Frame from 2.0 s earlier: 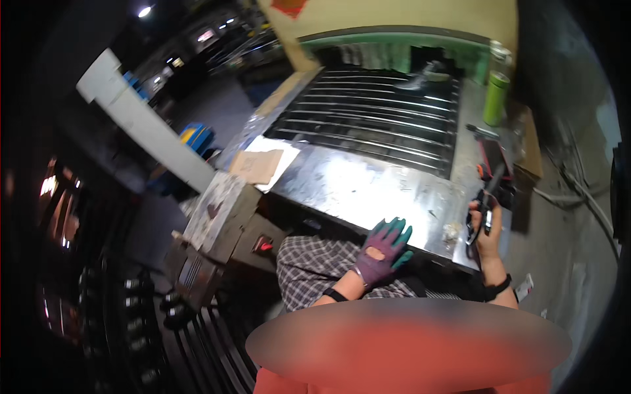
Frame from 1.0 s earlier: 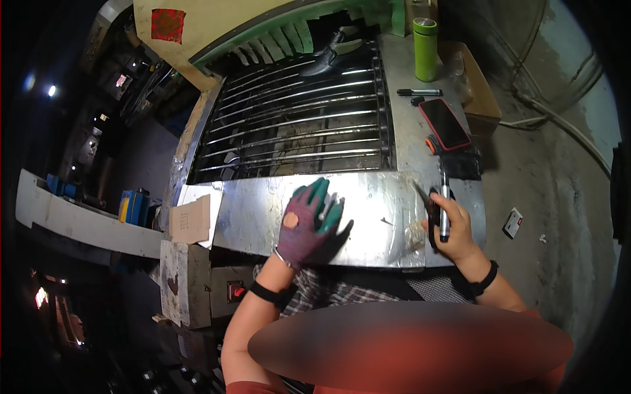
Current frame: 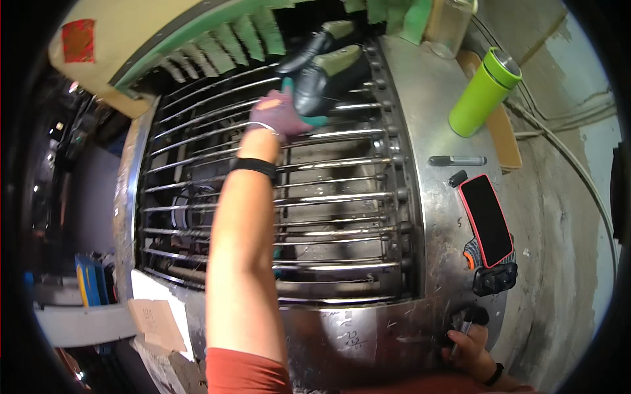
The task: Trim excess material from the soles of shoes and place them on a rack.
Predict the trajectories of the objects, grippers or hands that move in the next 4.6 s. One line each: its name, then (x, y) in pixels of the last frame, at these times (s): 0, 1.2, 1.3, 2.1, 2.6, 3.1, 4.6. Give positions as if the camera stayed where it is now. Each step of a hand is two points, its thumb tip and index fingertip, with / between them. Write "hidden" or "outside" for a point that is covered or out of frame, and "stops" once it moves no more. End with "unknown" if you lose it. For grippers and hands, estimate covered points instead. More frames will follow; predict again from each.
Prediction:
large black-handled scissors: (449, 340) outside outside outside outside outside (297, 374)
silver marker pen: (461, 333) outside outside outside outside outside hidden
black leather shoe on a green last: (323, 79) outside outside outside outside outside outside
left hand: (319, 126)/(284, 85) outside outside outside outside outside outside
right hand: (443, 351)/(451, 335) outside outside outside outside outside (326, 393)/(319, 377)

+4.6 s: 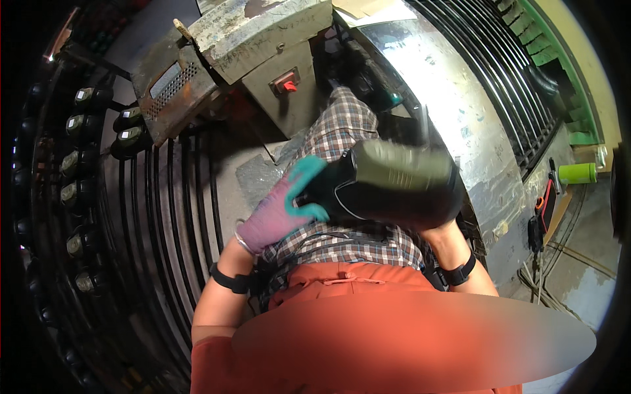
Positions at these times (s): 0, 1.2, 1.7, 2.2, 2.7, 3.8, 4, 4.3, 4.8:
large black-handled scissors: (424, 133) (324, 197) (317, 209) (336, 196) (496, 194) (495, 239) (501, 220) (506, 214) (399, 205)
silver marker pen: hidden (347, 201) (338, 210) (361, 203) (508, 210) (501, 246) (509, 237) (514, 232) (427, 228)
black leather shoe on a green last: (380, 187) (116, 336) (122, 352) stops
black leather shoe on a green last: (545, 87) (545, 87) (545, 87) (545, 87) (545, 87) (545, 96) (537, 90) (519, 95) (358, 190)
left hand: (325, 218)/(318, 168) (105, 330)/(106, 332) (82, 298)/(86, 302) (77, 261)/(76, 268) (409, 60)/(412, 27) (524, 107)/(520, 79) (516, 104)/(504, 82) (484, 100)/(469, 100) (322, 172)/(359, 178)
right hand: (419, 174)/(408, 163) (331, 215)/(324, 192) (328, 229)/(321, 205) (346, 219)/(343, 190) (492, 216)/(506, 201) (483, 249)/(502, 234) (495, 238)/(511, 226) (501, 233)/(515, 220) (407, 238)/(397, 211)

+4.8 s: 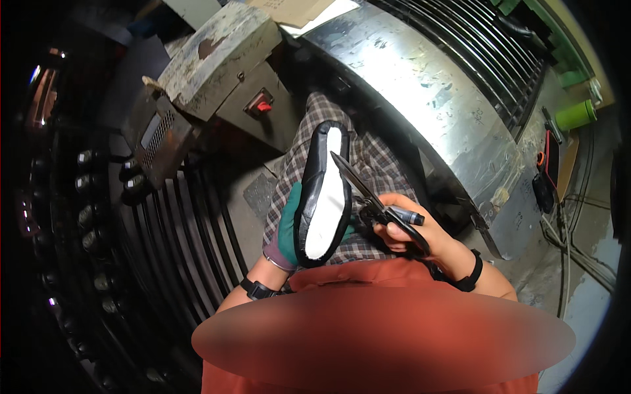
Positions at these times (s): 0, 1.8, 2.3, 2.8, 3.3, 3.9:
large black-handled scissors: (372, 199) (353, 215) (356, 226) (342, 216) (382, 167) (332, 179)
silver marker pen: (405, 216) (385, 211) (388, 207) (371, 214) (402, 180) (355, 184)
black leather shoe on a green last: (323, 194) (296, 202) (295, 202) (296, 201) (316, 215) (204, 278)
left hand: (296, 183)/(335, 180) (285, 189)/(322, 183) (326, 205)/(327, 184) (289, 187)/(325, 183) (301, 213)/(295, 169) (228, 263)/(229, 240)
right hand: (384, 230)/(373, 205) (385, 232)/(371, 210) (403, 237)/(367, 219) (370, 229)/(353, 211) (385, 181)/(377, 163) (333, 197)/(331, 172)

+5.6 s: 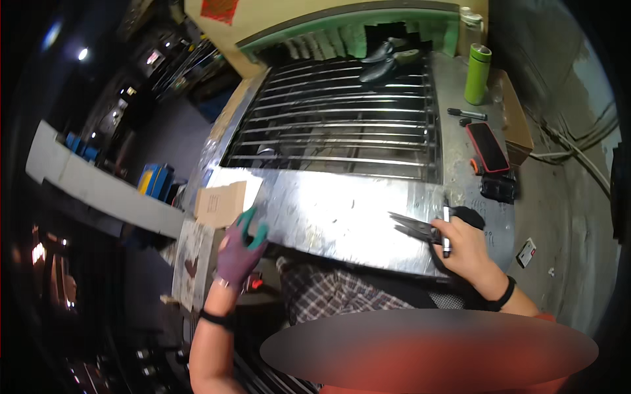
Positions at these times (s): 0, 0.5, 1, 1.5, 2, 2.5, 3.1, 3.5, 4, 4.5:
large black-handled scissors: (424, 231) (451, 244) (465, 244) (451, 218) (374, 309) (326, 335) (341, 337) (347, 329) (346, 340) (339, 328)
silver marker pen: (446, 229) (475, 248) (477, 241) (474, 220) (390, 302) (351, 332) (359, 331) (362, 310) (361, 323) (352, 323)
black leather shoe on a green last: (388, 67) (388, 67) (399, 69) (375, 163) (307, 324) (301, 336) (300, 339) (294, 347) (302, 342) (303, 340)
left hand: (259, 239)/(245, 218) (383, 94)/(361, 68) (394, 96)/(377, 73) (354, 168)/(361, 181) (287, 332)/(317, 315) (303, 343)/(316, 329) (293, 345)/(314, 328) (292, 356)/(310, 333) (312, 346)/(317, 327) (294, 343)/(318, 328)
right hand: (438, 246)/(437, 225) (461, 267)/(464, 242) (463, 260)/(465, 234) (466, 238)/(466, 216) (386, 317)/(373, 301) (341, 348)/(331, 335) (352, 343)/(339, 332) (380, 318)/(351, 320) (375, 332)/(347, 332) (353, 330)/(333, 321)

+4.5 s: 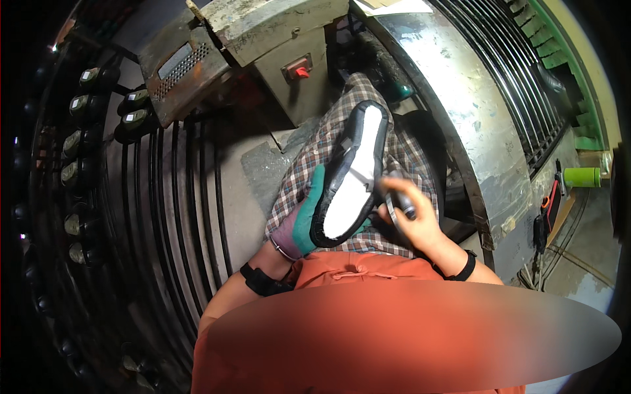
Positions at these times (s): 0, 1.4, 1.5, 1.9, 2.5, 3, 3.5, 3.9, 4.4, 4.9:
large black-handled scissors: (383, 195) (357, 169) (358, 174) (403, 172) (507, 215) (482, 257) (504, 223) (501, 201) (396, 190) (386, 192)
silver marker pen: (402, 202) (379, 179) (379, 183) (409, 171) (516, 233) (489, 265) (512, 239) (512, 222) (425, 215) (418, 216)
black leather shoe on a green last: (351, 174) (107, 300) (106, 296) hidden hidden hidden hidden hidden hidden hidden
black leather shoe on a green last: (550, 84) (550, 84) (550, 84) (550, 84) (550, 84) (550, 95) (529, 98) (446, 116) (365, 174) (361, 173)
left hand: (323, 170)/(361, 175) (98, 291)/(99, 299) (94, 290)/(97, 294) (73, 253)/(60, 260) (509, 85)/(507, 52) (535, 102)/(543, 74) (520, 111)/(512, 74) (417, 113)/(412, 116) (334, 157)/(374, 164) (334, 158)/(374, 160)
right hand: (394, 210)/(387, 182) (360, 190)/(358, 167) (360, 193)/(358, 169) (404, 198)/(403, 170) (500, 238)/(516, 224) (474, 261)/(486, 252) (499, 242)/(516, 229) (498, 227)/(512, 207) (409, 221)/(396, 197) (397, 221)/(385, 199)

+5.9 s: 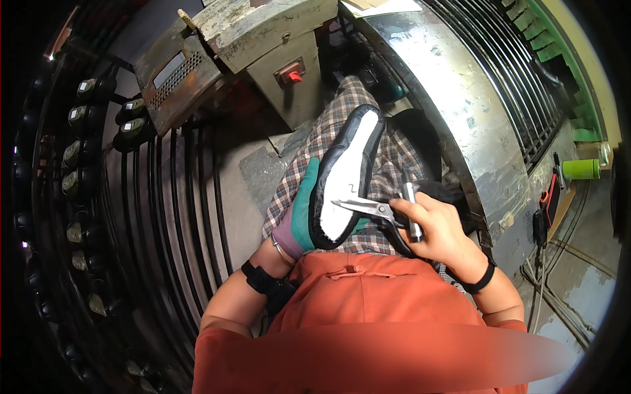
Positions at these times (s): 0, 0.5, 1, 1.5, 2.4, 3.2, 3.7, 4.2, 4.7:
large black-handled scissors: (377, 209) (365, 205) (382, 217) (385, 220) (434, 125) (353, 163) (337, 190) (370, 179) (510, 206)
silver marker pen: (412, 211) (398, 208) (417, 207) (420, 215) hidden (378, 176) (360, 192) (401, 176) (520, 223)
black leather shoe on a green last: (346, 177) (350, 180) (350, 179) (351, 179) (392, 184) (119, 288) (125, 335) hidden hidden
left hand: (317, 160)/(359, 161) (320, 162)/(361, 162) (323, 158)/(364, 154) (320, 159)/(361, 154) (336, 203)/(328, 145) (152, 291)/(129, 275) (114, 332)/(121, 341) (83, 283)/(74, 283) (481, 70)/(478, 35)
right hand: (405, 227)/(396, 205) (393, 230)/(384, 204) (416, 234)/(400, 214) (419, 238)/(403, 216) (436, 165)/(421, 154) (359, 188)/(356, 163) (347, 208)/(341, 185) (391, 206)/(391, 178) (505, 227)/(518, 213)

